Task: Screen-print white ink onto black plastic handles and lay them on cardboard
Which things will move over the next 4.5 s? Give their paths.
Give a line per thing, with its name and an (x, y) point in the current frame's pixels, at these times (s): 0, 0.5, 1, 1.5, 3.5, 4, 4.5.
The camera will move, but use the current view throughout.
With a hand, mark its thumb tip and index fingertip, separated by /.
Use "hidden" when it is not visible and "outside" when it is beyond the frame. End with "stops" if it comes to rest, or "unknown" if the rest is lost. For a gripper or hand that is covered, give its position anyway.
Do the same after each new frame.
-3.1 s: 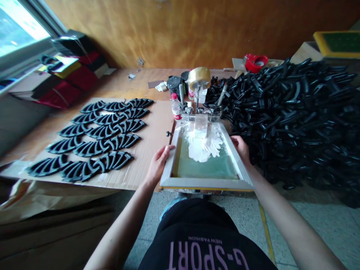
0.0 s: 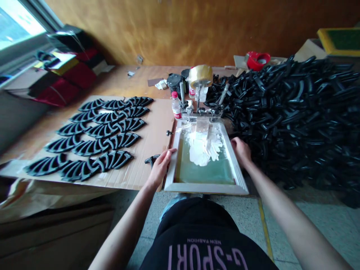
hinged screen-printing frame with green mesh: (204, 154) (200, 156) (201, 155) (214, 128) (207, 122) stops
ink-stained wooden squeegee: (202, 127) (200, 158) (200, 162) (203, 109) stops
left hand: (171, 152)/(175, 149) (179, 162)/(176, 154) (178, 161)/(175, 154) (154, 119)/(170, 120) unknown
right hand: (229, 139)/(225, 137) (203, 156)/(202, 159) (202, 163)/(200, 162) (223, 134)/(224, 135) unknown

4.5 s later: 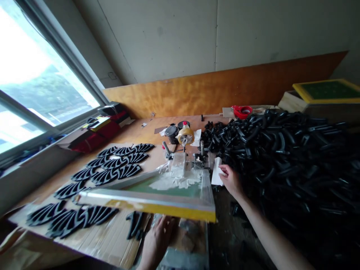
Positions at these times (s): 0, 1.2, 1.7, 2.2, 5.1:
white tissue: (217, 172) (182, 232) (185, 242) (188, 222) (188, 229)
right hand: (220, 175)/(217, 168) (187, 223)/(193, 221) (191, 234)/(200, 233) (195, 223)/(197, 219) (193, 232)/(194, 234)

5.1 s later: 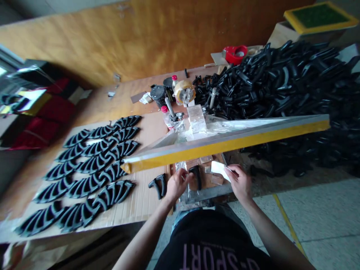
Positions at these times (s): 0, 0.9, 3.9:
white tissue: (220, 170) (211, 169) hidden
black plastic handle: (197, 176) (208, 178) (247, 160)
left hand: (191, 174)/(186, 175) (207, 185)/(208, 181) (241, 167)/(242, 159)
right hand: (227, 169)/(226, 170) (208, 169)/(211, 170) (237, 136)/(236, 136)

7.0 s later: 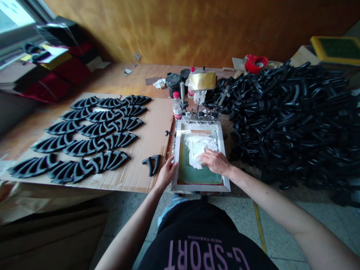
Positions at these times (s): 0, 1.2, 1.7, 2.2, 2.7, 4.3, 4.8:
hinged screen-printing frame with green mesh: (200, 156) (220, 109) (214, 114) (214, 114) (202, 157) (218, 113) (218, 113)
ink-stained wooden squeegee: (204, 160) hidden hidden (204, 100) stops
black plastic handle: hidden (202, 156) (146, 167) (145, 171) stops
black plastic handle: hidden hidden hidden (207, 158) hidden (203, 157) (138, 176)
left hand: (177, 163)/(175, 156) (157, 115)/(172, 117) (151, 164)/(152, 173) (157, 128)/(162, 133) (176, 162)/(174, 154) (175, 136)/(183, 139) (145, 171)/(152, 175)
right hand: (206, 160)/(202, 163) (211, 152)/(215, 151) (244, 169)/(237, 166) (206, 157)/(200, 155) (223, 136)/(222, 129) (206, 158)/(208, 157) (225, 156)/(226, 158)

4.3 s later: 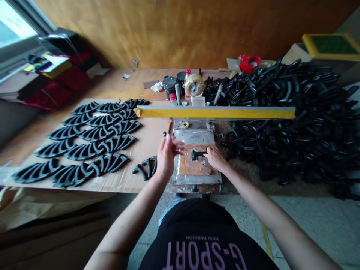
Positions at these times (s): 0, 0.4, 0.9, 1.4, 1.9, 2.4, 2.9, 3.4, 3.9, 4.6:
hinged screen-printing frame with green mesh: (209, 114) (209, 114) (209, 114) (202, 151) (198, 155) (198, 156) (210, 124) (211, 113) stops
ink-stained wooden squeegee: (198, 102) (198, 102) (198, 102) (198, 102) (197, 157) (198, 160) (198, 102) stops
black plastic handle: (199, 154) (135, 175) (134, 172) stops
black plastic handle: hidden hidden (203, 154) hidden hidden hidden (199, 157) (183, 168) (134, 173) (132, 173)
left hand: (170, 135)/(179, 138) (144, 172)/(151, 176) (148, 151)/(148, 155) (163, 147)/(171, 145) (175, 162)/(172, 156) (175, 162)/(172, 156) (149, 118)/(166, 121) (180, 168)/(185, 172) (148, 171)/(149, 172) (168, 151)/(169, 148)
right hand: (204, 156)/(205, 156) (222, 154)/(223, 157) (207, 155)/(202, 151) unknown

